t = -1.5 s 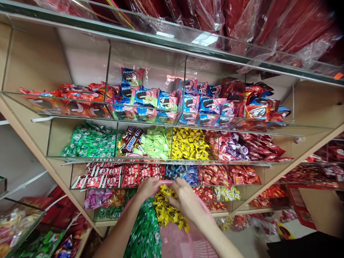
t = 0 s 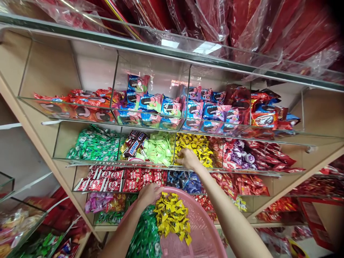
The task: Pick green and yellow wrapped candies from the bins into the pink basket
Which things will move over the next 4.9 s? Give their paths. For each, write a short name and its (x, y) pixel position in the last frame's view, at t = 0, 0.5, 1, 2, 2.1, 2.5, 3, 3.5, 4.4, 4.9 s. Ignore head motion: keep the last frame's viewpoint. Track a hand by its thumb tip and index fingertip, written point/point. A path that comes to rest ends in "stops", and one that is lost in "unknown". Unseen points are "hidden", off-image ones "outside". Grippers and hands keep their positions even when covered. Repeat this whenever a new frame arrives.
pink plastic basket: (172, 229) (172, 231) (171, 235) (172, 236) (172, 236) (172, 234) (172, 232) (173, 233) (170, 237) (170, 234)
right hand: (176, 161)/(178, 157) (178, 161)/(179, 159) (185, 168)/(186, 167) (186, 203)/(187, 202) (186, 203)/(188, 203) (189, 202)/(188, 204) (199, 167)/(199, 169) (202, 156)/(202, 157) (161, 202)/(159, 205) (157, 201)/(158, 203)

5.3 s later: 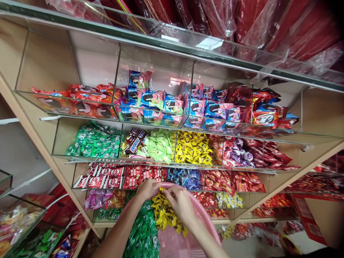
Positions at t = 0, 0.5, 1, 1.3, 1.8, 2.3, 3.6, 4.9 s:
yellow wrapped candy: hidden hidden (200, 158) (181, 172) (155, 197) hidden hidden hidden
yellow wrapped candy: hidden hidden hidden hidden hidden hidden (182, 169) (158, 194)
right hand: (167, 190)/(168, 197) (201, 159)/(197, 155) (200, 156)/(200, 156) (183, 176)/(185, 176) (158, 199)/(158, 195) (158, 195)/(161, 194) (191, 166)/(189, 168) (160, 196)/(161, 199)

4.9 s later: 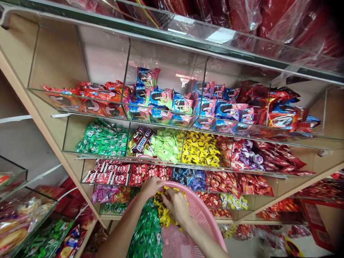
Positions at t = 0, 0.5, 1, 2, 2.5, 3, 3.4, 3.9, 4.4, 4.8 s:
pink plastic basket: (175, 226) (170, 233) (165, 236) (170, 225) (180, 224) (184, 227) (178, 222) (180, 218) (183, 221) (182, 224)
left hand: (165, 182)/(159, 188) (166, 184)/(159, 190) (166, 184)/(159, 190) (165, 182)/(158, 188) (167, 182)/(161, 189) (170, 187)/(159, 195) (167, 185)/(156, 191) (173, 181)/(166, 187) (174, 183)/(167, 190) (173, 183)/(167, 190)
right hand: (166, 194)/(166, 198) (214, 226)/(215, 223) (211, 239)/(210, 233) (213, 227)/(211, 221) (225, 238)/(219, 219) (232, 231)/(221, 211) (223, 226)/(215, 208) (224, 222)/(218, 209) (222, 162)/(216, 156) (217, 156)/(215, 157)

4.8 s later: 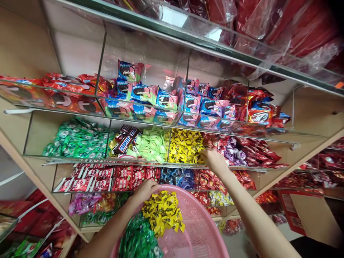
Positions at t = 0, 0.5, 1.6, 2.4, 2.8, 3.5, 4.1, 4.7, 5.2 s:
left hand: (161, 186)/(154, 193) (161, 186)/(155, 193) (161, 185)/(156, 192) (161, 185)/(155, 192) (161, 185)/(156, 192) (161, 184)/(157, 191) (161, 184)/(156, 191) (159, 181)/(155, 190) (159, 178)/(153, 191)
right hand: (204, 154)/(202, 156) (200, 162)/(197, 161) (174, 188)/(172, 191) (178, 189)/(175, 190) (176, 192)/(173, 193) (180, 157)/(182, 154) (190, 149)/(187, 149) (163, 194)/(160, 196) (157, 197)/(154, 200)

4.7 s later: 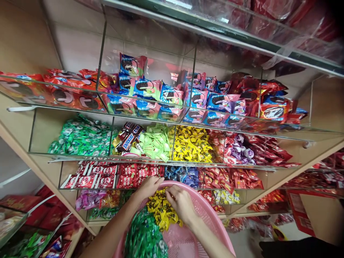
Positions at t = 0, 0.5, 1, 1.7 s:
right hand: (168, 192)/(165, 194) (161, 195)/(159, 198) (174, 181)/(170, 179) (192, 153)/(194, 152)

